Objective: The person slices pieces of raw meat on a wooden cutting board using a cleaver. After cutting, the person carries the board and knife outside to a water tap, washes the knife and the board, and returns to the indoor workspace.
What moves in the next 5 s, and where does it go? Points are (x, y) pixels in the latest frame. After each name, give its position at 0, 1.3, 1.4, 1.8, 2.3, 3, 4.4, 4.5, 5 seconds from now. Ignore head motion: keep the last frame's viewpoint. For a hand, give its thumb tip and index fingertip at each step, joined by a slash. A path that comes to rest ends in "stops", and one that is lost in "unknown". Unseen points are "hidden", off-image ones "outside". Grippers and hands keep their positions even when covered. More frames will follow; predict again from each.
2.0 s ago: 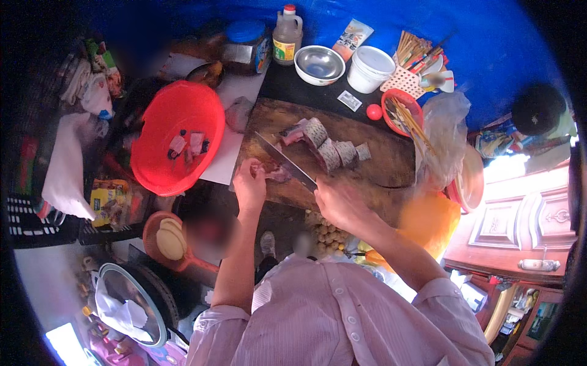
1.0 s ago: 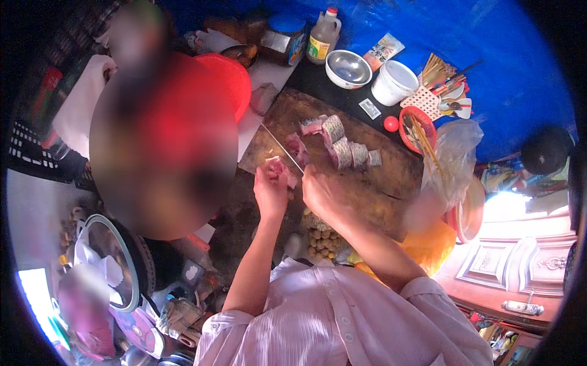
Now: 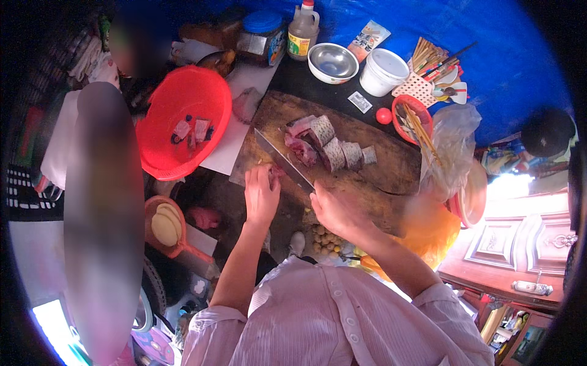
steel cleaver: (283, 161) (328, 129) (336, 135) (340, 148) (300, 153) (283, 151) (331, 158) (332, 161) (336, 150)
raw fish chunk: (274, 173) (238, 135) (211, 117) (199, 128) (199, 128) (199, 128) hidden hidden hidden
raw fish chunk: (301, 150) (301, 150) (301, 150) (301, 156) (286, 173) (282, 160) hidden hidden hidden
small raw fish chunk: (300, 125) (300, 125) (300, 125) (300, 125) (300, 125) (300, 125) (294, 121) (297, 124) (286, 139)
left hand: (274, 181)/(270, 166) (236, 147)/(230, 134) (215, 124)/(208, 105) (292, 155)/(295, 146) (279, 180)/(270, 169) (286, 178)/(278, 160) (284, 128)/(283, 110) (294, 130)/(293, 115) (283, 145)/(281, 129)
right hand: (314, 197)/(320, 188) (342, 179)/(351, 175) (349, 182)/(358, 179) (352, 196)/(360, 195) (323, 194)/(329, 188) (310, 192)/(314, 181) (343, 199)/(350, 195) (345, 203)/(352, 198) (346, 196)/(353, 192)

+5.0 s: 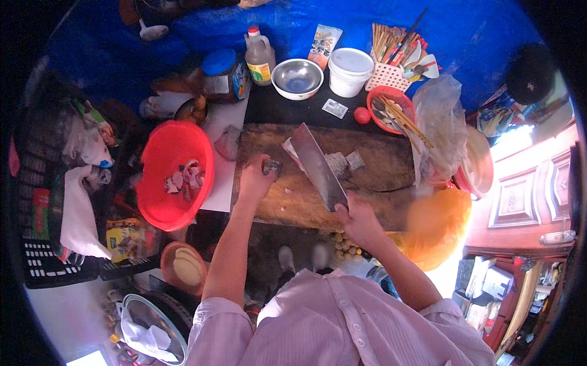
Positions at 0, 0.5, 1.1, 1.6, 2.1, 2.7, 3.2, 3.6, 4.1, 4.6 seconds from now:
steel cleaver: (318, 167) (312, 172) (325, 162) (337, 162) (353, 172) (310, 176) (302, 181) (297, 175) (288, 177) (290, 169)
small raw fish chunk: (271, 167) (278, 174) (284, 179) (176, 184) hidden hidden hidden hidden hidden hidden
thick scaly fish section: (290, 147) (290, 147) (290, 147) (290, 147) (304, 158) (276, 191) (269, 187) (281, 188) stops
left hand: (272, 173)/(266, 158) (278, 181)/(268, 162) (283, 187)/(279, 174) (210, 159)/(203, 142) (288, 165)/(298, 147) (268, 208)/(274, 186) (284, 195)/(262, 187) (282, 200)/(271, 179) (275, 203)/(263, 193) (277, 194)/(267, 190)
right hand: (339, 208)/(345, 201) (334, 213)/(342, 207) (344, 207)/(350, 199) (354, 205)/(360, 198) (361, 215)/(365, 209) (334, 214)/(341, 209) (330, 217)/(336, 213) (324, 213)/(331, 209) (316, 213)/(322, 208) (315, 207)/(322, 200)

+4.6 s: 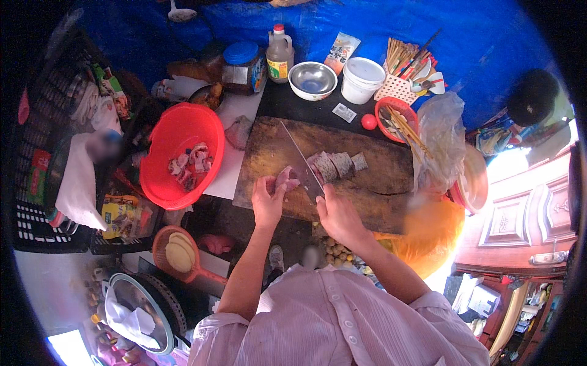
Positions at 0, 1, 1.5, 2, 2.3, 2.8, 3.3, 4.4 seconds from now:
steel cleaver: (300, 161) (312, 170) (312, 179) (325, 182) (321, 174) (316, 167) (304, 162) (296, 153)
thick scaly fish section: (285, 180) (282, 163) (291, 186) (297, 176) (298, 163) (297, 175) (292, 174) (299, 181)
left hand: (282, 185)/(273, 180) (286, 164)/(277, 160) (292, 189)/(284, 183) (293, 173)/(289, 167) (291, 164)/(286, 161) (292, 182)/(283, 175) (294, 178)/(289, 161) (300, 189)/(297, 170)
right hand: (320, 200)/(326, 194) (331, 211)/(337, 206) (335, 217)/(340, 209) (341, 222)/(347, 217) (337, 218)/(344, 212) (333, 210)/(339, 204) (323, 199)/(329, 187) (308, 192)/(319, 185)

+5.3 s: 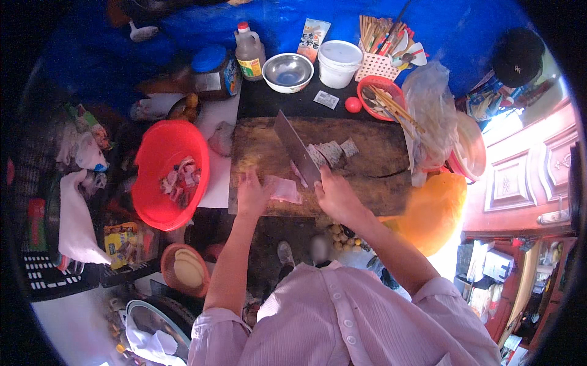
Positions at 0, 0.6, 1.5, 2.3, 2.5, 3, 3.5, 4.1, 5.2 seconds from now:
steel cleaver: (297, 150) (303, 153) (284, 163) (266, 156) (262, 156) (268, 165) (269, 165) (266, 163) (255, 146)
thick scaly fish section: (282, 189) (291, 188) (282, 184) (276, 186) (270, 183) (275, 182) (273, 182) (273, 184) (270, 179)
left hand: (275, 183)/(258, 168) (283, 185)/(270, 170) (282, 192)/(273, 178) (282, 194)/(265, 171) (277, 193)/(260, 169) (280, 196)/(263, 172) (276, 191)/(261, 170) (279, 192)/(262, 170) (274, 182)/(264, 174)
right hand: (319, 185)/(325, 176) (322, 192)/(328, 183) (309, 199)/(313, 190) (290, 186)/(295, 175) (289, 186)/(293, 177) (292, 195)/(297, 187) (291, 195)/(295, 184) (292, 193)/(298, 183) (286, 180)/(289, 171)

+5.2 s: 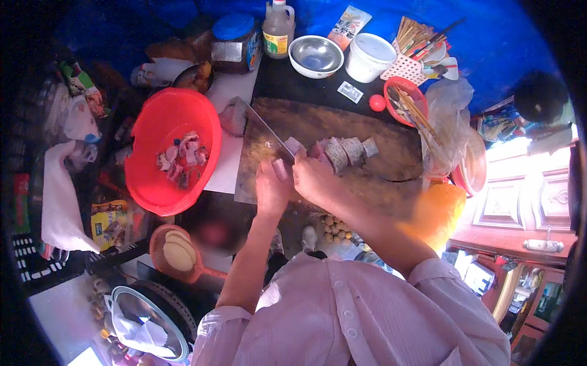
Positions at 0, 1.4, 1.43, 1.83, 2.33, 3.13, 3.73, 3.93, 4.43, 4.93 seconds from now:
steel cleaver: (270, 132) (282, 138) (282, 139) (309, 126) (326, 123) (283, 132) (268, 147) (277, 158) (328, 136) (341, 143)
thick scaly fish section: (281, 168) (284, 167) (284, 167) (276, 169) (284, 155) (272, 166) (268, 171) (270, 175) (284, 157) (296, 159)
left hand: (284, 173)/(275, 163) (283, 183)/(275, 153) (282, 183)/(275, 153) (283, 153)/(283, 158) (278, 142)/(288, 158) (266, 170)/(252, 167) (277, 176)/(260, 166) (279, 183)/(263, 170) (282, 163)/(274, 148) (301, 171)/(288, 147)
right hand: (299, 173)/(303, 163) (307, 174)/(309, 160) (307, 173)/(310, 158) (326, 167)/(332, 156) (339, 168)/(346, 161) (308, 171)/(314, 158) (303, 192)/(303, 175) (309, 197)/(308, 180) (340, 179)/(344, 172) (349, 186)/(353, 176)

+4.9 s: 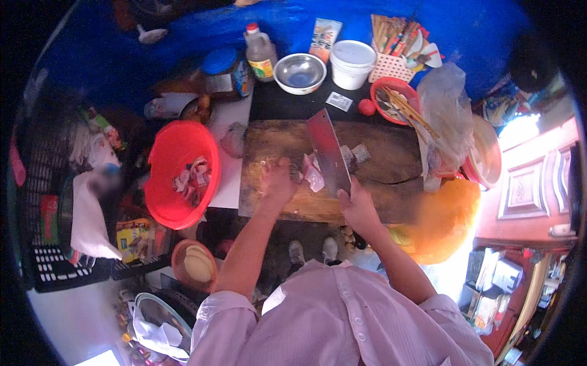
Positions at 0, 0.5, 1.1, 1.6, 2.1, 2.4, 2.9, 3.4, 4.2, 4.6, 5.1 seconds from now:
steel cleaver: (328, 152) (325, 151) (342, 147) (349, 155) (301, 169) (289, 157) (272, 165) (286, 160) (327, 144) (344, 147) (346, 147)
thick scaly fish section: (293, 172) (292, 172) (204, 167) hidden hidden hidden hidden hidden hidden hidden hidden
pink raw fish slice: (313, 173) (313, 173) (313, 173) (307, 179) (286, 188) (279, 191) (288, 189) (294, 184) (304, 177) (309, 182) (196, 166)
left hand: (299, 183)/(284, 162) (298, 182)/(283, 163) (234, 168)/(222, 142) (298, 175)/(295, 167) (273, 186)/(271, 183) (252, 193)/(250, 187) (281, 201)/(273, 180) (298, 209)/(291, 194) (297, 187)/(293, 173) (302, 182)/(299, 172) (202, 168)/(196, 155)
right hand: (340, 192)/(345, 182) (337, 191)/(344, 183) (351, 190)/(357, 182) (358, 196)/(362, 190) (318, 210)/(324, 199) (305, 200)/(312, 189) (294, 205)/(300, 197) (304, 194)/(311, 186) (344, 186)/(345, 177) (355, 190)/(357, 184) (356, 190)/(357, 186)

